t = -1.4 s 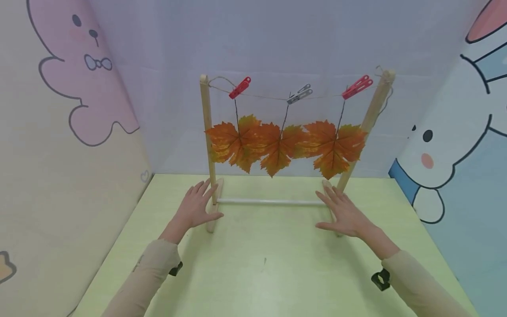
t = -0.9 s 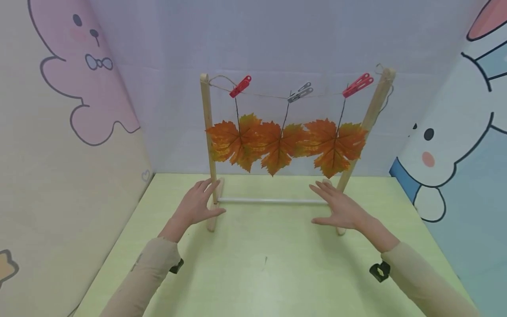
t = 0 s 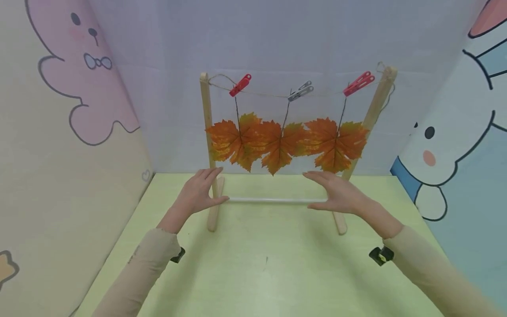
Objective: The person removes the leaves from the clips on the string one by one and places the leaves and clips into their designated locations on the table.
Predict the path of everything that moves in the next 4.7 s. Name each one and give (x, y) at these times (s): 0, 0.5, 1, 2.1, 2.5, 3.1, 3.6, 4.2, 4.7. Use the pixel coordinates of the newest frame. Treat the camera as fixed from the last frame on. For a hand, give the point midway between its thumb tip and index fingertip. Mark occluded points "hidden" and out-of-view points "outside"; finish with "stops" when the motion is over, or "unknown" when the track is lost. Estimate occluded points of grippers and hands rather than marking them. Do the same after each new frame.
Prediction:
left hand: (224, 184) (229, 175) (231, 163) (234, 140) (236, 124) (237, 112) stops
right hand: (305, 191) (303, 187) (297, 176) (278, 158) (274, 153) (270, 143) (258, 117) (254, 85) (254, 79)

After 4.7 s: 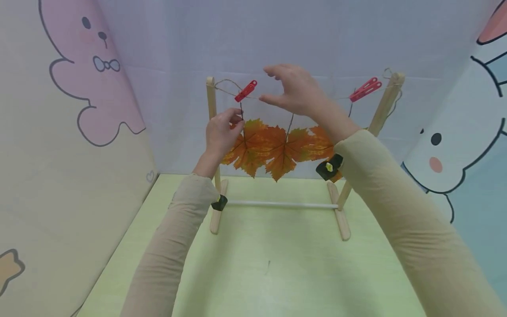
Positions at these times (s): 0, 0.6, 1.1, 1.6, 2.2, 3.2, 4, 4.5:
orange maple leaf: (246, 147) (246, 148) (247, 148) (247, 147) (244, 150) (234, 159) (219, 176) (207, 191)
red clothespin: (246, 91) (246, 91) (246, 92) (246, 94) (247, 87) (262, 106) (285, 137) (304, 157)
left hand: (242, 116) (242, 116) (242, 117) (242, 118) (241, 121) (231, 132) (213, 150) (203, 162)
right hand: (260, 84) (251, 87) (249, 89) (248, 91) (251, 85) (268, 105) (290, 137) (310, 157)

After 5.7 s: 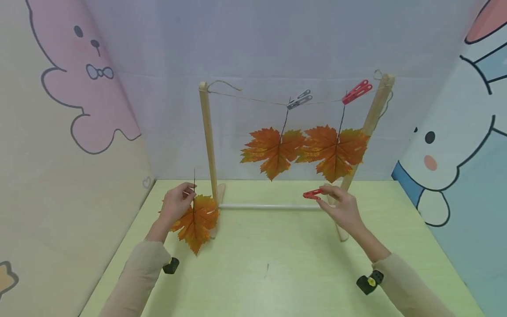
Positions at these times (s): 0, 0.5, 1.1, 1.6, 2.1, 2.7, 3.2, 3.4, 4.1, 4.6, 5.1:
orange maple leaf: (195, 222) (191, 231) (188, 243) (187, 248) (189, 249) (187, 250) (187, 254) (187, 256) (184, 260) stops
red clothespin: (314, 194) (318, 203) (319, 212) (321, 218) (322, 222) (323, 226) (323, 230) (324, 231) (325, 236) stops
left hand: (194, 191) (194, 198) (192, 207) (190, 213) (190, 213) (189, 217) (190, 223) (190, 225) (190, 233) stops
right hand: (317, 195) (321, 205) (323, 213) (325, 218) (326, 222) (327, 226) (327, 230) (327, 232) (329, 235) stops

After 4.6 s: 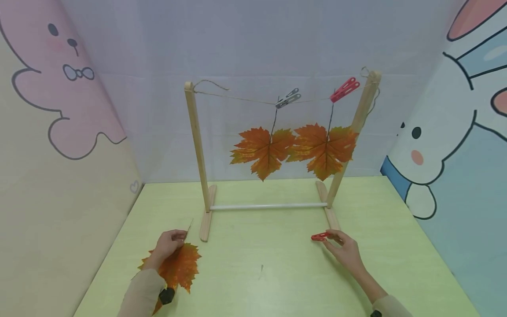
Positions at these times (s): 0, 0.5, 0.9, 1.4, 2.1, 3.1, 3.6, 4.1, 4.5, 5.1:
orange maple leaf: (174, 269) (176, 268) (175, 266) (164, 275) stops
left hand: (182, 238) (184, 237) (185, 235) (186, 231) (200, 223) (219, 208) (226, 199) (233, 190) (236, 173) (242, 151)
right hand: (323, 237) (321, 237) (320, 238) (320, 240) (321, 240) (321, 226) (319, 213) (314, 197) (312, 183) (310, 167)

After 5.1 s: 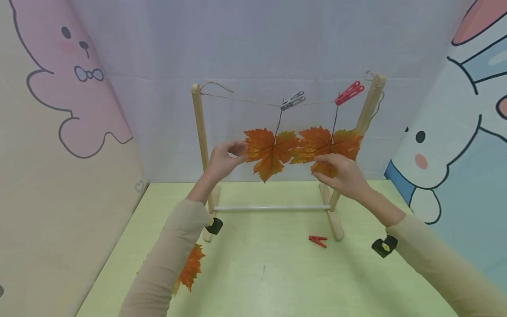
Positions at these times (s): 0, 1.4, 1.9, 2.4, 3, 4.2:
orange maple leaf: (271, 153) (271, 153) (274, 154) (274, 162) (273, 163) (271, 166)
left hand: (246, 152) (279, 124) (281, 124) (282, 128) (282, 129) (279, 133)
right hand: (314, 169) (306, 147) (303, 122) (298, 101) (293, 99) (297, 104)

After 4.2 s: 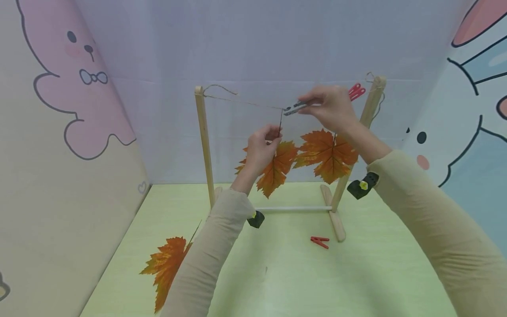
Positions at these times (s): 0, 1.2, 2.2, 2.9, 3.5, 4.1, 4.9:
orange maple leaf: (273, 166) (264, 175) (252, 190) (246, 202) (246, 213) (242, 227) (245, 246)
gray clothespin: (296, 108) (298, 122) (300, 171) (302, 194) (315, 203) (322, 207) (320, 216)
left hand: (281, 134) (271, 144) (258, 160) (249, 171) (246, 180) (241, 191) (239, 209)
right hand: (298, 105) (299, 119) (301, 171) (303, 195) (318, 204) (324, 208) (322, 217)

